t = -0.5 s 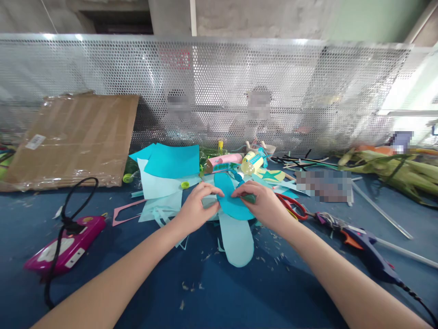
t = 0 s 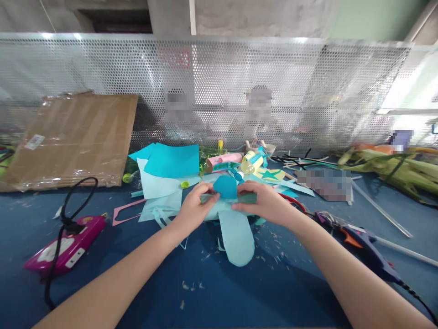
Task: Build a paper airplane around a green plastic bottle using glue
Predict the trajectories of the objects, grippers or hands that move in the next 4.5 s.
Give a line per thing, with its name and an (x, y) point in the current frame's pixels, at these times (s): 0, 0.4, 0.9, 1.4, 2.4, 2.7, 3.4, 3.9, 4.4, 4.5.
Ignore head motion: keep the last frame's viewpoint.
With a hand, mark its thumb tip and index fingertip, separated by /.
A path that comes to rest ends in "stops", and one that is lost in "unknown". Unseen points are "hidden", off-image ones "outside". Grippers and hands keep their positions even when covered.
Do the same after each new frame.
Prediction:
right hand: (232, 206)/(232, 196) (237, 197)/(231, 192) (238, 194)/(229, 190) (244, 187)/(232, 194) (235, 198)/(238, 204) (234, 196)/(236, 200) (234, 199)/(237, 199) (234, 200)/(235, 195) unknown

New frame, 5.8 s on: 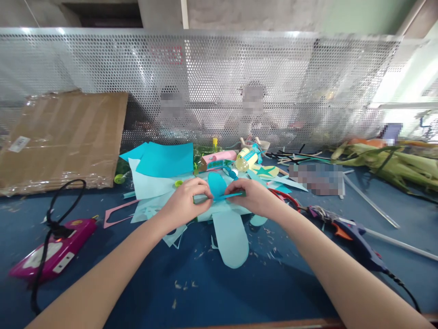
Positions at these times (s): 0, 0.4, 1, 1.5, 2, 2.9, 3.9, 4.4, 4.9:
green bottle airplane wrapped in light blue paper: (223, 210) (223, 210) (222, 207) (218, 200) (214, 190) (181, 179) (184, 184) (182, 188) (183, 189)
teal paper wing: (218, 186) (221, 186) (220, 185) (216, 182) (206, 176) (170, 164) (175, 171) (177, 174) (177, 175)
left hand: (211, 200)/(211, 202) (211, 200)/(213, 194) (211, 217)/(211, 180) (205, 205)/(204, 176) (198, 191)/(196, 171) (170, 178)/(162, 168) (169, 172)/(165, 173) (169, 176)/(165, 175) (167, 176)/(166, 175)
right hand: (230, 198)/(226, 197) (229, 198)/(224, 198) (228, 197)/(229, 198) (240, 182)/(233, 171) (262, 158)/(259, 159) (242, 196)/(240, 200) (234, 199)/(240, 211) (233, 207)/(232, 208) (230, 212)/(228, 210)

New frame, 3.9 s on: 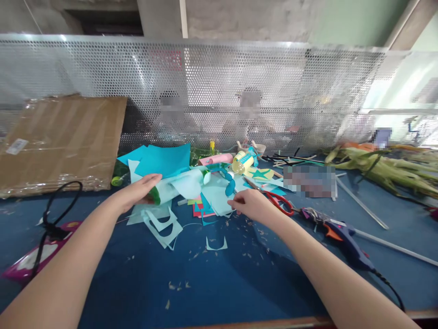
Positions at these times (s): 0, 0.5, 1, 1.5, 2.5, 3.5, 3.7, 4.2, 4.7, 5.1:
teal paper wing: (171, 173) (173, 176) (174, 178) (177, 185) stops
yellow-handled scissors: (268, 202) (268, 202) (268, 202) (268, 202) (268, 202) (267, 204) (266, 201) (292, 173) (281, 185) (274, 187)
red-handled scissors: (277, 201) (277, 201) (277, 201) (277, 201) (277, 201) (279, 207) (278, 203) (304, 178) (289, 179) (284, 182)
left hand: (166, 175)/(162, 175) (166, 178)/(162, 177) (165, 179)/(163, 177) (163, 169)/(159, 170) (184, 174)/(184, 173) (230, 229)/(231, 224) (230, 228)/(230, 217) (227, 222)/(224, 208) (221, 214)/(215, 208) (217, 213)/(211, 212)
right hand: (229, 202)/(236, 213) (228, 209)/(228, 210) (226, 214)/(224, 213) (223, 206)/(222, 210) (227, 205)/(223, 206) (265, 205)/(266, 195) (262, 200)/(270, 198) (288, 170)/(293, 179) (279, 183)/(287, 188) (272, 185)/(281, 183)

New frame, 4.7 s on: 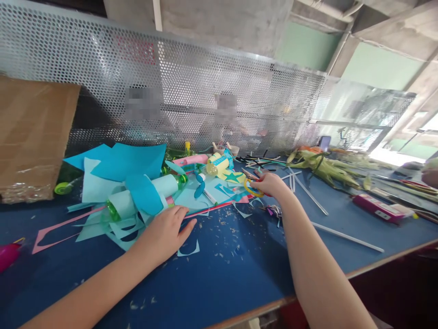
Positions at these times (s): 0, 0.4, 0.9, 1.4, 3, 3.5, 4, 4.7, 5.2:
yellow-handled scissors: (251, 186) (246, 188) (245, 179) (248, 176) (239, 181) (236, 187) stops
red-handled scissors: (258, 180) (254, 182) (253, 173) (256, 171) (246, 176) (248, 186) stops
yellow bottle airplane with teal stars: (218, 164) (218, 164) (218, 164) (219, 165) (199, 152) stops
left hand: (194, 219)/(189, 213) (190, 218)/(184, 218) (193, 203)/(193, 205) (206, 174)/(203, 167) unknown
right hand: (250, 184)/(257, 188) (244, 186)/(252, 184) (245, 176)/(251, 180) (249, 174)/(252, 173) (241, 182)/(247, 174) (265, 154)/(235, 160) (243, 156)/(226, 184) (201, 201)/(197, 202) (201, 201)/(197, 195)

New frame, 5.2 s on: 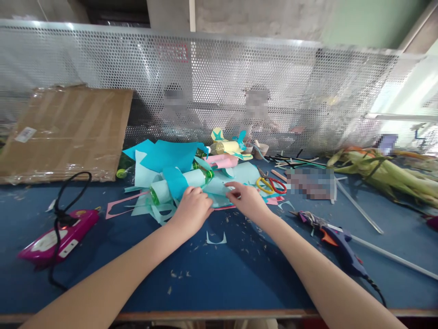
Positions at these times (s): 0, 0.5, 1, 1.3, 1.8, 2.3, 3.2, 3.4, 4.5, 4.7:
light blue paper sheet: (145, 174) (145, 174) (145, 174) (145, 174) (145, 174) (143, 170) (228, 180) (235, 191) (243, 199) (247, 204)
left hand: (212, 208)/(208, 210) (207, 213)/(208, 216) (215, 211)/(208, 217) (216, 210)/(212, 210) (219, 200)/(212, 205) (145, 174)/(144, 181) (230, 220)/(236, 218) (235, 233)/(243, 231) (233, 243)/(230, 240) (234, 247)/(232, 245)
right hand: (228, 195)/(224, 188) (222, 204)/(218, 204) (223, 196)/(223, 199) (228, 200)/(224, 195) (234, 196)/(233, 197) (225, 193)/(231, 204) unknown

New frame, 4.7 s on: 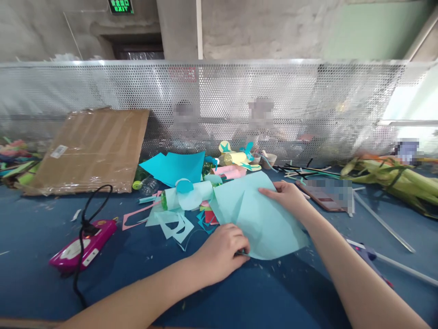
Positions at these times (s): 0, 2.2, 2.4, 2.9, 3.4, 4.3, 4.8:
green bottle airplane wrapped in light blue paper: (186, 196) (186, 196) (186, 196) (186, 196) (194, 195) (196, 199) (213, 218)
teal paper wing: (185, 186) (185, 186) (185, 186) (185, 186) (186, 187) (190, 198) (211, 221)
light blue paper sheet: (259, 216) (245, 228) (234, 216) (249, 214) (251, 220) (256, 222) (254, 215)
left hand: (248, 260)/(245, 258) (231, 247)/(246, 230) (225, 224)/(237, 212) (236, 234)/(245, 212) (185, 212)/(191, 200) (182, 212)/(176, 188) (196, 234)/(199, 203)
right hand: (258, 189)/(267, 197) (205, 162)/(208, 160) (222, 179)/(226, 174) (240, 197)/(237, 187) (243, 201)/(235, 188) (242, 198)/(235, 191) (245, 194)/(239, 181)

